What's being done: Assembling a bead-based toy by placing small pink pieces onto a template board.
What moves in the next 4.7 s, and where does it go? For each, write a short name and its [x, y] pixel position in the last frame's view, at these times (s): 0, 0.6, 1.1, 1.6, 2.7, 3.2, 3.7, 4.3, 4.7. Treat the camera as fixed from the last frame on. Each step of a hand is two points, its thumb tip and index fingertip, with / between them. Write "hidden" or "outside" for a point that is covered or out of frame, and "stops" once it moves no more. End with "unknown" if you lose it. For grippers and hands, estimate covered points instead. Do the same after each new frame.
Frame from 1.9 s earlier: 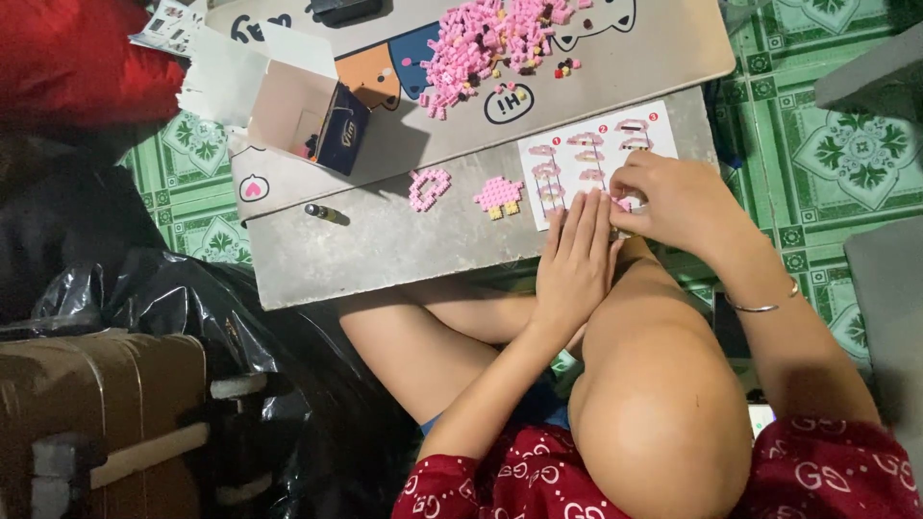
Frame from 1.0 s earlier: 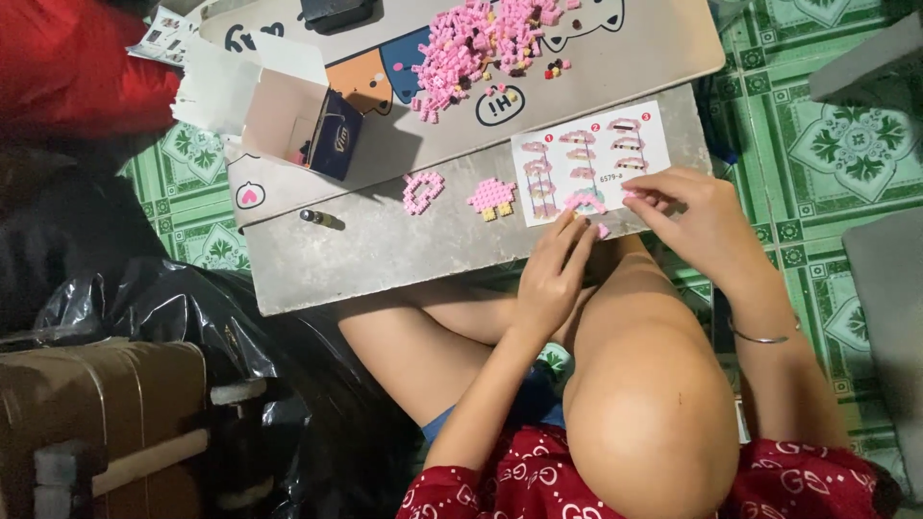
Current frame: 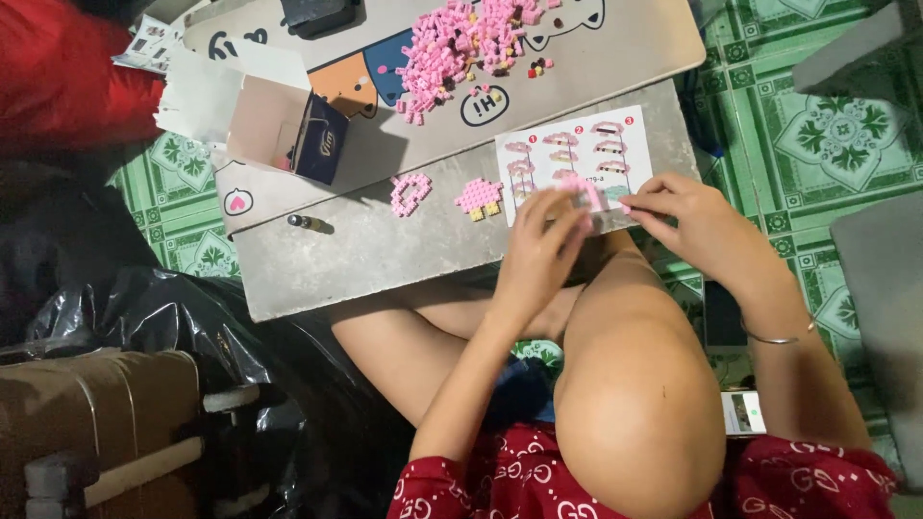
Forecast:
small pink block: [626, 208] [586, 215] [585, 216] hidden hidden hidden hidden hidden hidden
left hand: [591, 230]/[585, 214] [582, 228]/[582, 217] [582, 229]/[583, 218] [581, 229]/[579, 219] [549, 253]/[534, 223] stops
right hand: [634, 217]/[621, 203] [594, 222]/[591, 214] [594, 221]/[595, 220] [601, 212]/[595, 208] [602, 212]/[605, 188] [619, 210]/[620, 190] [610, 209]/[609, 196] [611, 211]/[605, 185] [612, 210]/[605, 185]

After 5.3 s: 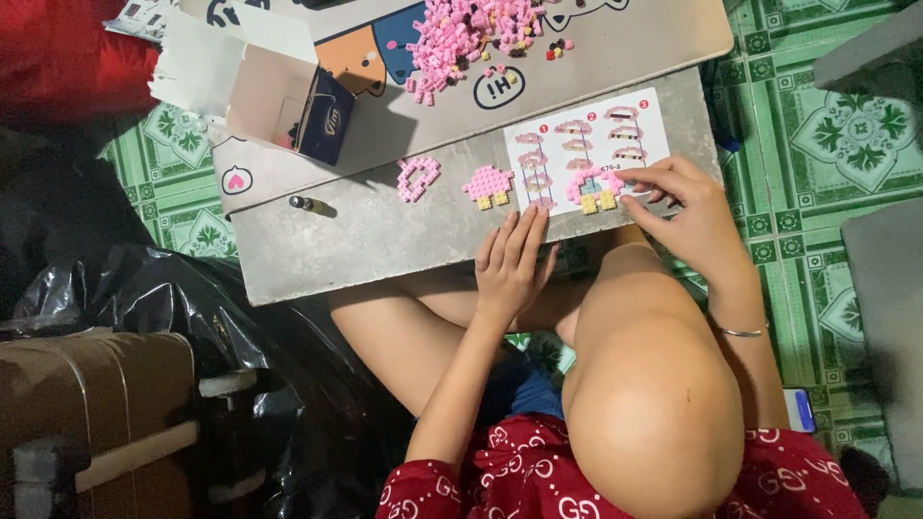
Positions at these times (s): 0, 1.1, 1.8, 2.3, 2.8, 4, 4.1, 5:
left hand: [555, 244]/[545, 213] [555, 244]/[546, 213] [561, 248]/[546, 213] [558, 247]/[545, 213] [558, 247]/[546, 213] [607, 239]/[579, 187] stops
right hand: [623, 201]/[619, 176] [623, 202]/[618, 162] [616, 203]/[614, 176] [615, 207]/[616, 180] [613, 207]/[615, 180] [596, 187]/[594, 171] [595, 185]/[593, 172] [587, 182]/[586, 174]

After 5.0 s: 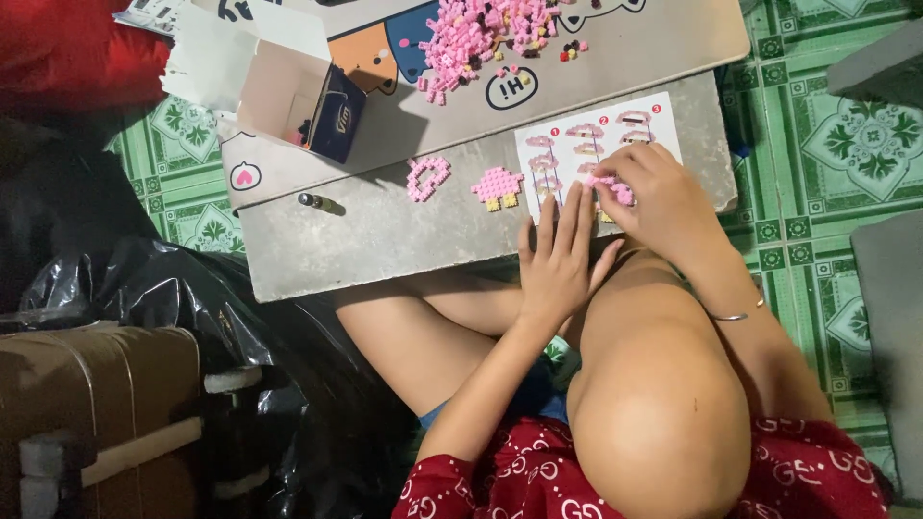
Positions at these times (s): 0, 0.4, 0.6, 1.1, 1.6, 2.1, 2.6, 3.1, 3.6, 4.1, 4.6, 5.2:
long pink block strip: [596, 179] [595, 178] [607, 171] [602, 140] [602, 140] [602, 140] [602, 140] [602, 140] [602, 140] [602, 140] [597, 135] [613, 177]
small pink block: hidden hidden hidden hidden [524, 42] [572, 113] [603, 178] [598, 179] [599, 179] [598, 179] hidden hidden
left hand: [619, 242]/[588, 190] [621, 240]/[589, 190] [620, 240]/[589, 190] [618, 241]/[587, 191] [612, 224]/[588, 184] [596, 217]/[582, 181] [586, 221]/[587, 179] stops
right hand: [599, 184]/[598, 176] [602, 180]/[596, 173] [608, 174]/[603, 165] [569, 77]/[556, 65] [516, 50]/[528, 40] [569, 119]/[567, 114] [612, 183]/[608, 176] [606, 183]/[602, 176] [605, 184]/[602, 175] [604, 185]/[602, 178] [621, 155]/[604, 147] [624, 193]/[620, 172]

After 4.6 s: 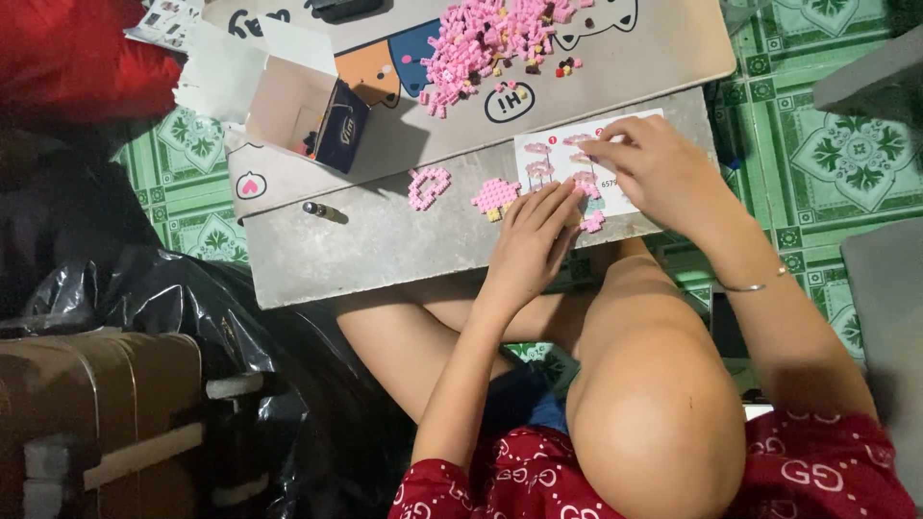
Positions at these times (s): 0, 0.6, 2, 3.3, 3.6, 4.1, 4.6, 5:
long pink block strip: [590, 147] [606, 188] [605, 199] stops
left hand: [578, 228]/[582, 190] [576, 228]/[585, 195] [577, 234]/[586, 211] stops
right hand: [613, 167]/[596, 159] [616, 203]/[613, 183] [614, 210]/[609, 195] stops

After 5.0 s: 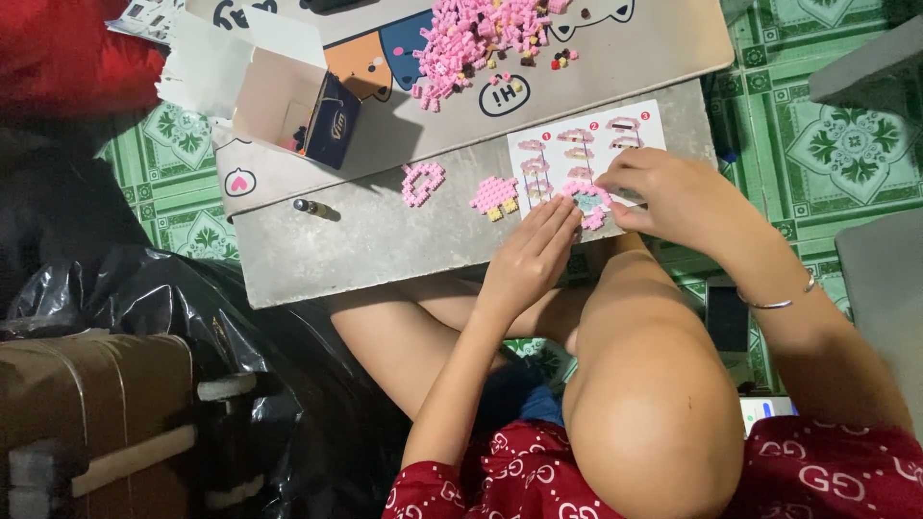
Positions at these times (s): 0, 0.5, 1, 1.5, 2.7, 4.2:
right hand: [613, 209]/[610, 194] [614, 210]/[610, 196] [612, 211]/[611, 195] [614, 205]/[611, 201] [623, 190]/[616, 180] [512, 46]/[499, 43]

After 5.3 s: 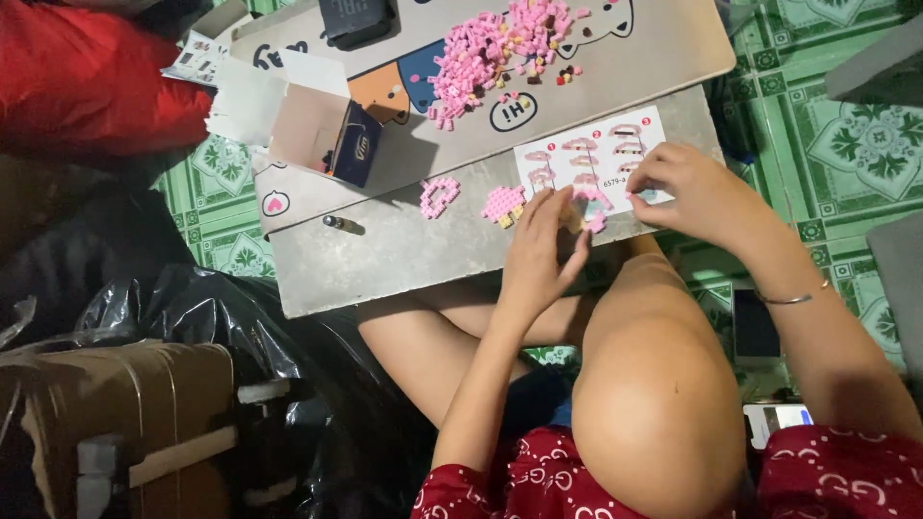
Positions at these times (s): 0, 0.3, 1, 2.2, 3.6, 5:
small pink block: [630, 196] [609, 211] [602, 216] [600, 213] hidden hidden
left hand: [587, 233]/[573, 191] [594, 234]/[565, 181] [593, 234]/[559, 178] [593, 234]/[562, 182] [594, 234]/[565, 186] [568, 258]/[565, 229]
right hand: [634, 202]/[631, 195] [614, 217]/[616, 206] [605, 217]/[607, 210] [605, 218]/[603, 207] [609, 223]/[614, 221] [614, 229]/[618, 166]

